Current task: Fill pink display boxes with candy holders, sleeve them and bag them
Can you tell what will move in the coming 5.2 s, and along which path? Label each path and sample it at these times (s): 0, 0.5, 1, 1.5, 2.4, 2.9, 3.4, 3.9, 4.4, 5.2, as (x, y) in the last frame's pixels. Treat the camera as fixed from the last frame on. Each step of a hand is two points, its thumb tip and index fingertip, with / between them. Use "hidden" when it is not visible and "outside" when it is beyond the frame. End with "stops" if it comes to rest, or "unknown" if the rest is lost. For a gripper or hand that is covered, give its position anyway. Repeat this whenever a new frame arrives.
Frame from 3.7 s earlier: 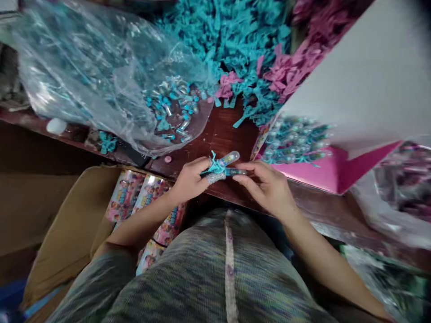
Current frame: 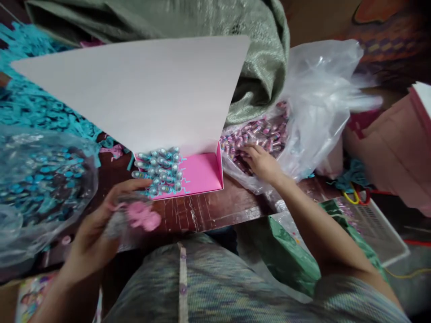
pink candy holder: (143, 216) (210, 212) (219, 209) (218, 200) (206, 195) (205, 201) (199, 174) (195, 153) (190, 150) (194, 153)
pink candy holder: (114, 152) (114, 152) (114, 152) (114, 152) (114, 152) (114, 152) (114, 152) (114, 152) (114, 152) (125, 151)
clear candy tube with pink cap: hidden (249, 167) (230, 207) (229, 201) (213, 183) (218, 198) (205, 172) (196, 155) hidden hidden
clear candy tube with pink cap: hidden hidden hidden hidden (225, 201) (214, 205) hidden hidden hidden hidden
left hand: (132, 214)/(143, 208) (213, 213)/(212, 216) (216, 210)/(222, 212) (205, 206)/(214, 200) (214, 208)/(210, 203) (201, 209)/(200, 205) (181, 176)/(186, 164) (168, 166)/(182, 161) (168, 166)/(182, 162) (126, 154)/(117, 156)
right hand: (245, 158)/(238, 148) (245, 173)/(237, 166) (232, 211)/(221, 204) (237, 196)/(238, 205) (229, 206)/(219, 198) (222, 203)/(220, 208) unknown

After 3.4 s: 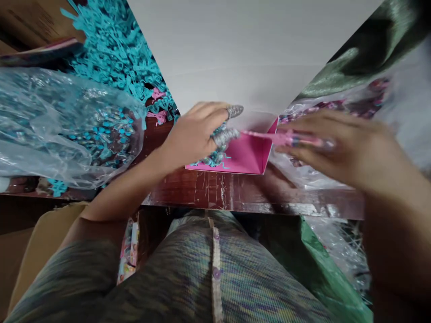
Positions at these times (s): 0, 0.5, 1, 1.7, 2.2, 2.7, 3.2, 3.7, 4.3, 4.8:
pink candy holder: (242, 150) (240, 128) (235, 124) (237, 129) stops
pink candy holder: (160, 117) (160, 117) (160, 117) (167, 117) (175, 135) (224, 155) (216, 135) (224, 145) (237, 157) (245, 163)
clear candy tube with pink cap: (255, 147) (245, 128) hidden hidden hidden hidden hidden hidden hidden hidden
clear candy tube with pink cap: hidden hidden hidden hidden (260, 144) (234, 151) (229, 126) (241, 130) (253, 140) (266, 151)
clear candy tube with pink cap: hidden hidden hidden hidden hidden hidden hidden hidden (260, 161) (271, 167)
left hand: (233, 142)/(239, 132) (212, 135)/(227, 132) (212, 135)/(227, 134) (170, 118)/(161, 119) (171, 143)/(174, 142) (203, 160)/(213, 164) (208, 147)/(204, 153) (232, 153)/(221, 154) (240, 163)/(237, 164) (238, 166)/(235, 169)

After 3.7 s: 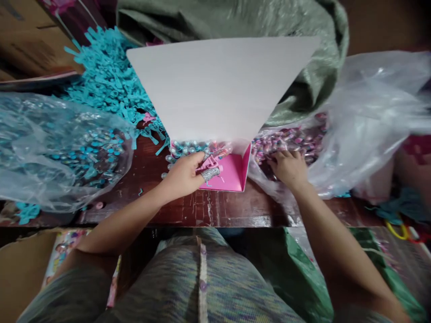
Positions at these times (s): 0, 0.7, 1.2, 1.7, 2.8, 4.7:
pink candy holder: (210, 163) (221, 173) (227, 179) (255, 154) (232, 147) (236, 149)
clear candy tube with pink cap: (223, 152) (232, 160) (242, 169) (281, 147) (238, 148) hidden
clear candy tube with pink cap: hidden (238, 177) (247, 183) hidden hidden hidden
left hand: (216, 171)/(207, 171) (223, 179)/(220, 181) (221, 182)/(218, 185) (223, 156)/(234, 147) (205, 152)/(218, 148) unknown
right hand: (272, 160)/(274, 159) (244, 187)/(233, 175) (250, 197)/(240, 178) (253, 160)/(267, 138) (235, 155)/(240, 147) (261, 164)/(262, 157)

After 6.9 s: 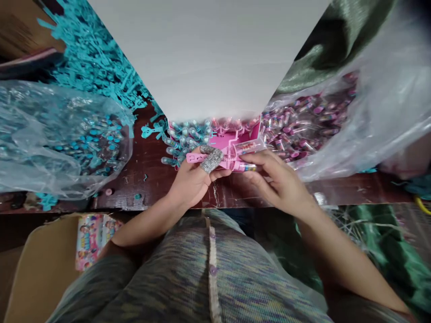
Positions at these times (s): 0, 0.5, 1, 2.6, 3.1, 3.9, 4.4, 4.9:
pink candy holder: (226, 161) (229, 158) (222, 133) (228, 130) stops
pink candy holder: hidden hidden hidden hidden (205, 175) (249, 188) (250, 174) (229, 171)
clear candy tube with pink cap: (251, 146) (251, 151) (241, 130) hidden hidden hidden hidden hidden
clear candy tube with pink cap: (248, 167) (242, 165) (231, 158) hidden hidden hidden hidden hidden
clear candy tube with pink cap: hidden hidden hidden hidden hidden (271, 189) (269, 172) (241, 156)
left hand: (226, 155)/(215, 155) (229, 163)/(223, 155) (218, 147)/(206, 148) unknown
right hand: (248, 178)/(242, 163) (235, 171)/(234, 174) (232, 180)/(242, 128) (281, 135)/(281, 129) (270, 130)/(270, 126) (277, 197)/(263, 188) (284, 156)/(278, 160) (283, 157)/(282, 153)

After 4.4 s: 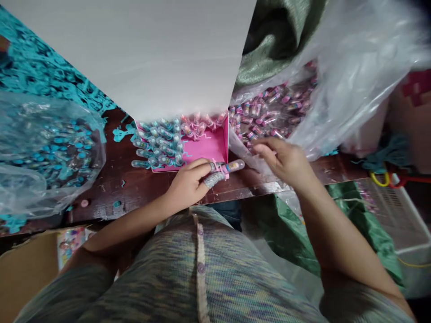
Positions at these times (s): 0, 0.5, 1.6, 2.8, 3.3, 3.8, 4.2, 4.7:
pink candy holder: (221, 170) (199, 169) (206, 167) (209, 129) stops
clear candy tube with pink cap: (235, 166) (205, 153) (219, 158) hidden hidden hidden hidden hidden
left hand: (218, 176)/(219, 179) (205, 179)/(199, 180) (196, 176)/(193, 178) (166, 124)/(172, 129) (128, 59)/(136, 53) unknown
right hand: (249, 149)/(247, 153) (252, 149)/(252, 145) (211, 187)/(209, 170) (209, 135)/(214, 132) unknown

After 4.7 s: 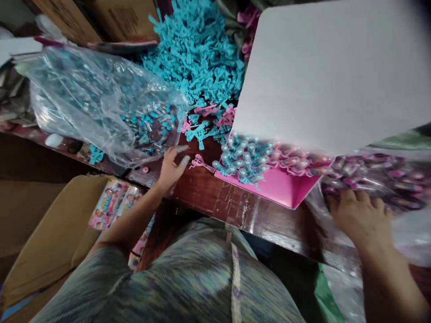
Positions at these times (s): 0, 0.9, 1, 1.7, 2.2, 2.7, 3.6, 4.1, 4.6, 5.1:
pink candy holder: (200, 162) (214, 183) (251, 214) (279, 217) (276, 215) (281, 216) (286, 183) (288, 169) stops
pink candy holder: (186, 126) (186, 126) (186, 126) (186, 126) (186, 126) (186, 126) (188, 126) (186, 123) (220, 154) (278, 209)
clear candy tube with pink cap: hidden (324, 220) (292, 220) (290, 222) (287, 205) (305, 216) hidden hidden hidden hidden
clear candy tube with pink cap: hidden (354, 222) (311, 220) (305, 207) (300, 226) (304, 229) hidden hidden hidden hidden
clear candy tube with pink cap: hidden hidden hidden hidden hidden hidden hidden hidden (379, 203) (311, 221)
left hand: (189, 158)/(189, 150) (216, 200)/(226, 193) (237, 213)/(246, 210) (268, 213)/(268, 216) (278, 222)/(274, 214) (275, 218)/(272, 213) (195, 126)/(191, 123) (202, 127)/(198, 116) unknown
right hand: (332, 197)/(337, 198) (318, 224)/(317, 218) (302, 225)/(301, 220) (305, 214)/(295, 215) (295, 232)/(294, 218) (297, 245)/(300, 205) unknown

